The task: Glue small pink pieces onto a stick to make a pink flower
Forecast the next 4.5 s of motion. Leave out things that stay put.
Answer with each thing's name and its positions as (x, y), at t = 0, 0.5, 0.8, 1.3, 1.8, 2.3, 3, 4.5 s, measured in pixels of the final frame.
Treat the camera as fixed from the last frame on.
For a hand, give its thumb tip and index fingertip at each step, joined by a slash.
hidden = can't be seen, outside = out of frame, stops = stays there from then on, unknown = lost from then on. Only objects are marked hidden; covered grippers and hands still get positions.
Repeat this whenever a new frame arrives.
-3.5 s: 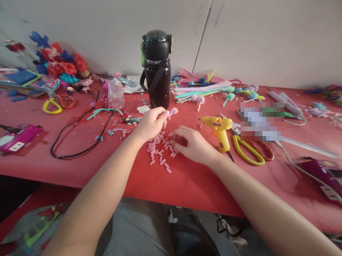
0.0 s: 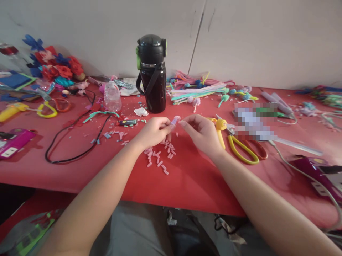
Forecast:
left hand: (179, 126)/(171, 133) (182, 128)/(172, 134) (179, 129)/(172, 135) (178, 129)/(173, 136) (178, 129)/(174, 135) (182, 121)/(175, 132) (185, 127)/(179, 131) (178, 126)/(178, 124)
right hand: (181, 122)/(183, 125) (182, 121)/(182, 125) (183, 121)/(183, 125) (183, 121)/(184, 125) (186, 121)/(185, 120) (182, 123)/(180, 123) (178, 125)/(177, 124) (176, 126)/(175, 126)

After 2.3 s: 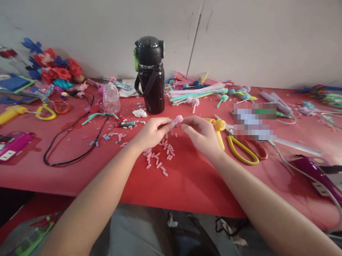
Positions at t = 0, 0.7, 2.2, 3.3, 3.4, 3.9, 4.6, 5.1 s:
left hand: (181, 122)/(174, 133) (184, 128)/(178, 133) (177, 127)/(177, 125) (173, 118)/(169, 118) (177, 120)/(170, 123) (178, 127)/(175, 123) (179, 125)/(175, 123) (175, 113)/(176, 126)

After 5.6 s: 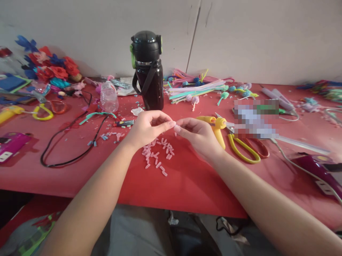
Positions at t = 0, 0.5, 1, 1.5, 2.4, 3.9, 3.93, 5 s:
pink pipe-cleaner flower with purple bud and stem: (175, 126) (176, 124) (176, 125) (176, 121) (170, 115) (173, 121) (173, 121) (175, 124)
left hand: (180, 125)/(173, 124) (177, 119)/(173, 124) (176, 119)/(172, 123) (180, 128)/(180, 124) (175, 113)/(166, 127) (178, 122)/(176, 123) (178, 123)/(176, 123) (180, 126)/(178, 129)
right hand: (174, 127)/(175, 126) (175, 127)/(180, 125) (174, 128)/(181, 126) (180, 124)/(183, 121) (183, 120)/(185, 117) (183, 123)/(182, 125) (183, 123)/(182, 126) (183, 126)/(182, 130)

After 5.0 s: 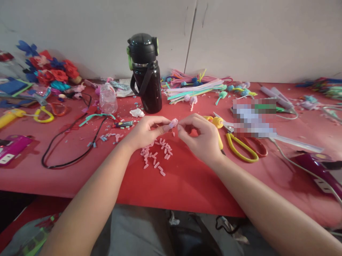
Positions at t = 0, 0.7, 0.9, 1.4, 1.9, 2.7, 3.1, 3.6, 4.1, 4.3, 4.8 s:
pink pipe-cleaner flower with purple bud and stem: (172, 124) (171, 125) (169, 123) (171, 126) (171, 126) (171, 125) (171, 123) (171, 123) (161, 116) (162, 115) (174, 129)
left hand: (177, 127)/(175, 129) (177, 126)/(172, 133) (175, 123)/(171, 133) (176, 125)/(173, 132) (175, 126)/(174, 130) (177, 127)/(173, 129) (175, 125)/(172, 125) (175, 126)/(172, 126) (161, 112)/(161, 120) (162, 115)/(163, 119) (179, 129)/(174, 132)
right hand: (179, 126)/(178, 130) (176, 127)/(177, 132) (179, 123)/(182, 129) (177, 129)/(177, 132) (178, 130)/(170, 127) (180, 130)/(172, 120) (179, 128)/(180, 125) (184, 120)/(184, 126) (177, 125)/(180, 134) (169, 134)/(182, 144) (211, 143)/(226, 145)

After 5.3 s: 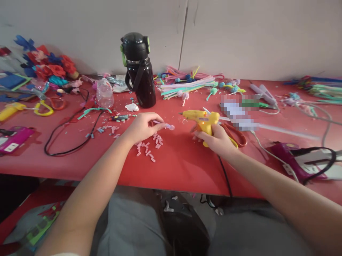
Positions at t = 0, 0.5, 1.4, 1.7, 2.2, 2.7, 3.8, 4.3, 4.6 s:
pink pipe-cleaner flower with purple bud and stem: (167, 126) (166, 126) (166, 127) (165, 125) (165, 126) (163, 121) (156, 119) stops
yellow hot glue gun: (205, 120) (199, 129) (199, 130) (198, 130) (199, 129) (199, 130) (192, 117) stops
small pink pipe-cleaner piece: hidden hidden hidden hidden hidden hidden hidden (161, 144) (162, 126)
left hand: (169, 125)/(163, 126) (169, 123)/(161, 125) (169, 124)/(163, 127) (169, 124)/(162, 126) (169, 124)/(162, 126) (163, 117)/(157, 121) (157, 115)/(152, 118) stops
right hand: (194, 132)/(195, 134) (191, 135)/(195, 145) (190, 136)/(199, 147) (190, 136)/(200, 146) (191, 136)/(201, 147) (191, 136)/(200, 146) (171, 150)/(170, 151) (165, 142)/(166, 145) (163, 126)/(166, 124)

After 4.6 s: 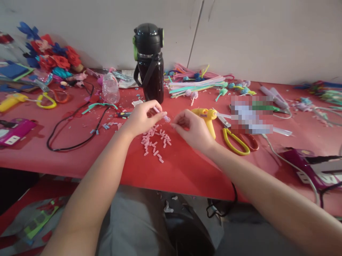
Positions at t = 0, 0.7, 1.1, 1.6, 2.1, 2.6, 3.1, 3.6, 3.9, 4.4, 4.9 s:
pink pipe-cleaner flower with purple bud and stem: (165, 118) (168, 123) (168, 127) (168, 117) stops
small pink pipe-cleaner piece: (172, 124) (172, 117) (171, 121) (173, 117) stops
left hand: (168, 114)/(161, 115) (171, 118)/(168, 120) (171, 121)/(169, 123) (168, 114)/(167, 114) (168, 115)/(167, 115) (168, 114)/(166, 116) stops
right hand: (173, 124)/(176, 123) (172, 117)/(173, 115) (172, 119)/(174, 124) (173, 114)/(175, 121) (173, 116)/(175, 124) (171, 116)/(175, 125) (173, 115)/(179, 125) (173, 117)/(176, 122) (173, 117)/(176, 123) (175, 114)/(178, 123) (174, 115)/(177, 123)

